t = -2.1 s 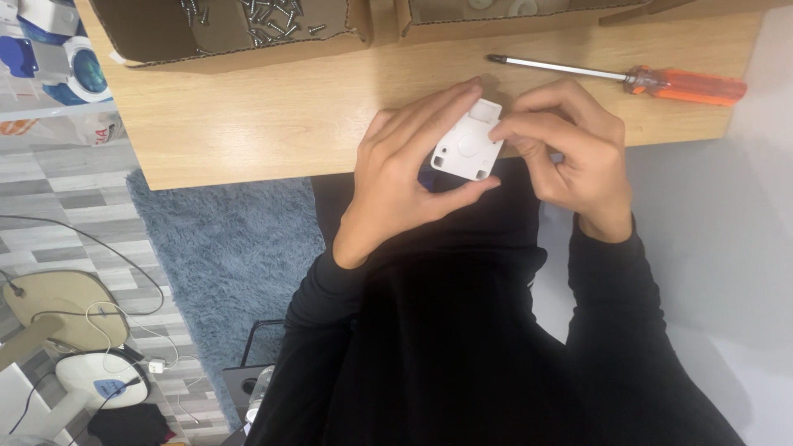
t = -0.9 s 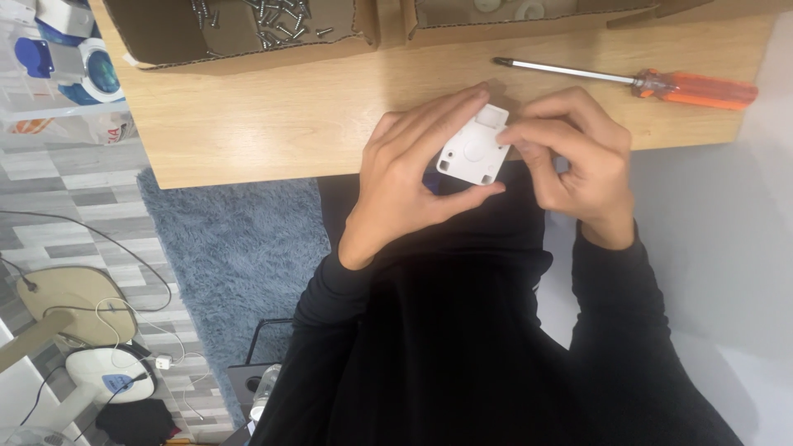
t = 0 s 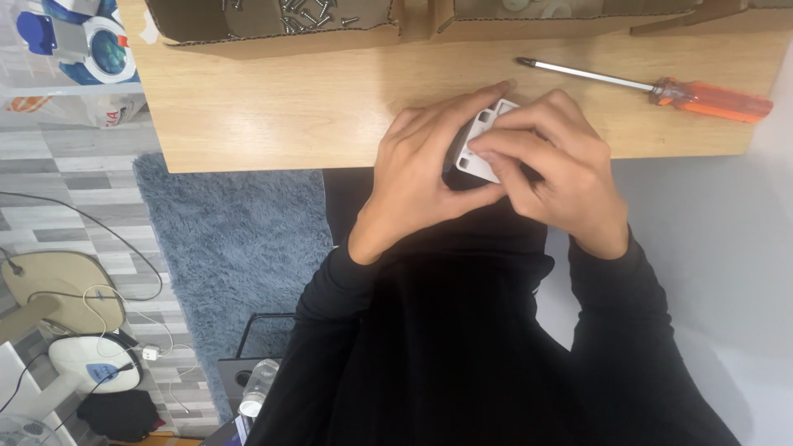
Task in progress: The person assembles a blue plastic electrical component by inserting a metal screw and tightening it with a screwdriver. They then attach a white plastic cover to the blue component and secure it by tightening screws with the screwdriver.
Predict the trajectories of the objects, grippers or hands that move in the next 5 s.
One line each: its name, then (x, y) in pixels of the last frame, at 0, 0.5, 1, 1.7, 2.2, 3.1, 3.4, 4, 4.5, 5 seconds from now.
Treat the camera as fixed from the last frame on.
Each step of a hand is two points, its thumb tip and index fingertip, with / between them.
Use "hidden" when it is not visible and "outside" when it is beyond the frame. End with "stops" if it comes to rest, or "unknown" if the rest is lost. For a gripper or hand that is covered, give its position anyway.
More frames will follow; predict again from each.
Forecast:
white plastic socket housing: (481, 141) (482, 139) (481, 140) (482, 140) (479, 141) (480, 142) (482, 142) (481, 142) (479, 145) (500, 145)
left hand: (510, 174)/(500, 97) (511, 172)/(501, 96) (510, 170)/(497, 99) (510, 169)/(500, 97) (512, 169)/(502, 96) (510, 171)/(502, 98) (511, 170)/(503, 98) (509, 171)/(506, 94) (505, 172)/(503, 96) (528, 196)/(511, 93)
right hand: (484, 136)/(475, 143) (488, 137)/(477, 149) (488, 134)/(479, 144) (484, 132)/(477, 144) (483, 129)/(475, 139) (484, 136)/(479, 142) (485, 136)/(481, 144) (491, 131)/(485, 142) (486, 135)/(483, 142) (530, 133)/(527, 126)

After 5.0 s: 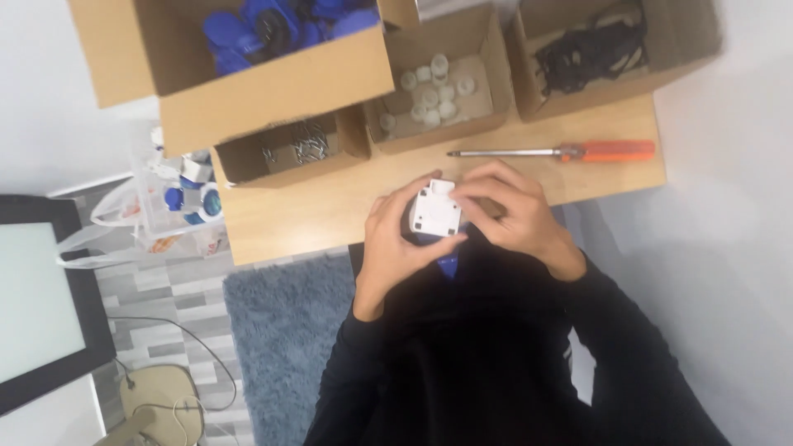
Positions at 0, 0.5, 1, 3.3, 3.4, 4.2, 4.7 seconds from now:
white plastic socket housing: (436, 211) (441, 99) hidden hidden hidden hidden hidden
white socket box with blue lid: hidden hidden hidden hidden (185, 184) (284, 251) (402, 236)
left hand: (468, 243)/(433, 176) (473, 152)/(435, 35) unknown
right hand: (458, 199)/(452, 195) (475, 196)/(466, 194) (476, 197)/(467, 198) (454, 178)/(449, 175) (460, 177)/(450, 179) (451, 213)/(452, 199) (408, 251)/(407, 208)

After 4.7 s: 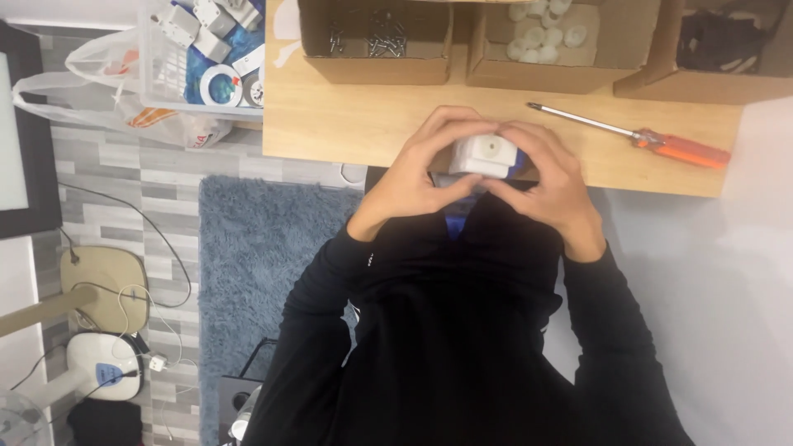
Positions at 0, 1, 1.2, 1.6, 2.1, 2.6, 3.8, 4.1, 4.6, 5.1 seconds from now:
small white plastic cap: (491, 146) (480, 139) (480, 138) (479, 136) (479, 133) hidden (482, 132) (482, 70) (536, 37) hidden
left hand: (482, 178)/(497, 127) (505, 157)/(474, 140) (479, 149)/(488, 149) (515, 152)/(493, 125) (499, 147)/(496, 132) (484, 142)/(498, 149) (492, 155)/(498, 131) (469, 80)/(491, 62) (527, 46)/(539, 54) (551, 70)/(548, 60)
right hand: (480, 176)/(501, 129) (478, 163)/(499, 125) (471, 165)/(498, 124) (471, 164)/(499, 124) (470, 162)/(497, 122) (467, 161)/(498, 122) (476, 164)/(499, 123) stops

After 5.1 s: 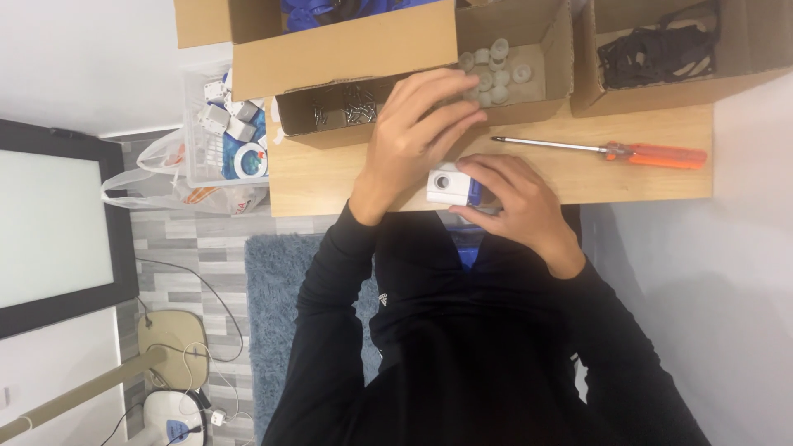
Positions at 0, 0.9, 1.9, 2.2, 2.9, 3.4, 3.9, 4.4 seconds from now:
orange-handled screwdriver: (605, 150) (601, 161) (592, 221) (593, 219) (580, 218) stops
left hand: (483, 116)/(476, 109) (483, 208)/(472, 179) (473, 203)/(464, 172) stops
right hand: (449, 202)/(463, 165) (621, 174)/(631, 166) (643, 228)/(654, 219) (644, 229)/(654, 212) (617, 240)/(638, 208) (619, 232)/(638, 209) (624, 227)/(624, 216) (629, 215)/(618, 219)

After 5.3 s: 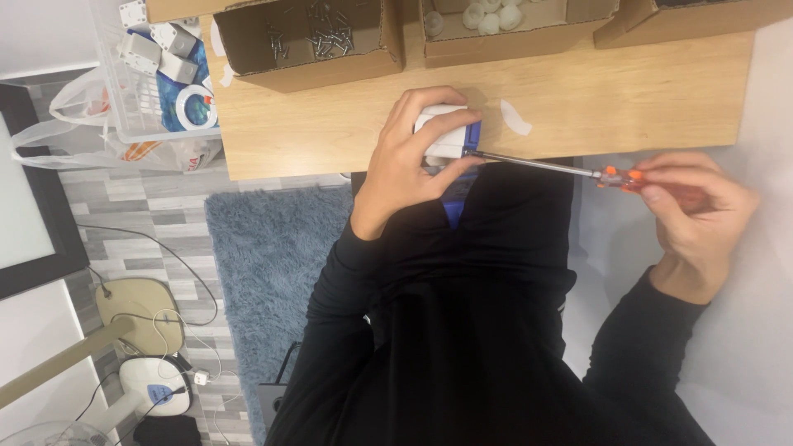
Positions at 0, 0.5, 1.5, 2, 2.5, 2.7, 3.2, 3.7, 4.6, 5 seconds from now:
orange-handled screwdriver: (597, 175) (597, 176) (594, 173) (596, 182) (595, 184) (590, 189) (605, 181) (625, 173) (630, 156) (626, 160)
small metal screw: hidden hidden (473, 154) (470, 151) (469, 152) (468, 155) (473, 147) (414, 89) hidden hidden
left hand: (484, 157)/(477, 116) (478, 154)/(477, 117) (469, 151)/(479, 117) (464, 149)/(477, 112) (461, 155)/(473, 113) (461, 155)/(471, 114) (474, 144)/(477, 111) (402, 96)/(406, 84) (475, 159)/(456, 107) (467, 157)/(456, 118)
right hand: (639, 181)/(646, 175) (644, 174)/(647, 163) (659, 163)/(628, 173) (644, 194)/(634, 176) (623, 209)/(636, 183) (640, 188)/(632, 189) (647, 199)/(657, 192) (671, 196)/(681, 189) (714, 158)/(723, 157) (710, 157)/(719, 156)

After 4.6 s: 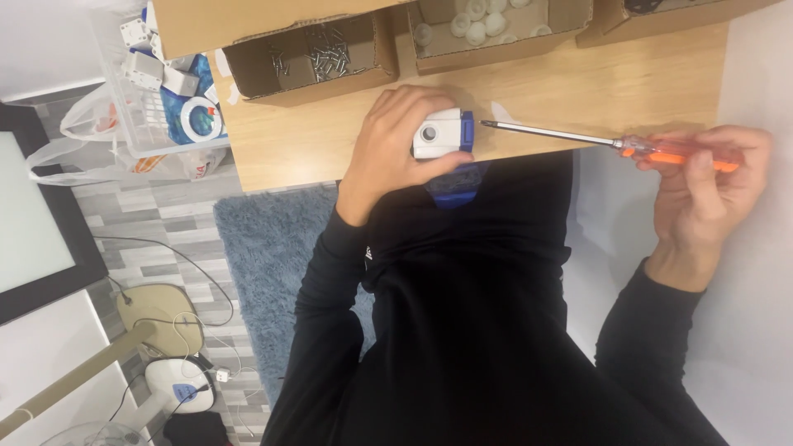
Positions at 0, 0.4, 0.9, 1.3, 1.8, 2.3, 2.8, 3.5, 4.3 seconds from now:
white socket box with blue lid: (442, 134) (438, 130) (436, 126) (436, 128) (439, 128) (440, 124) (444, 115) (445, 113) (441, 120)
orange-handled screwdriver: (618, 144) (615, 147) (599, 143) (591, 144) (587, 147) (577, 154) (584, 137) (580, 136) (583, 146)
left hand: (471, 157)/(450, 109) (463, 156)/(450, 121) (453, 142)/(457, 118) (460, 145)/(458, 117) (460, 145)/(460, 117) (462, 143)/(460, 113) (470, 140)/(471, 103) (471, 139)/(470, 102) (467, 138)/(462, 110)
right hand: (697, 143)/(706, 141) (693, 142)/(702, 140) (675, 139)/(682, 133) (667, 135)/(672, 133) (642, 160)/(660, 142) (628, 140)/(623, 152) (609, 149)/(630, 132) (623, 150)/(637, 126) (649, 122)/(624, 137)

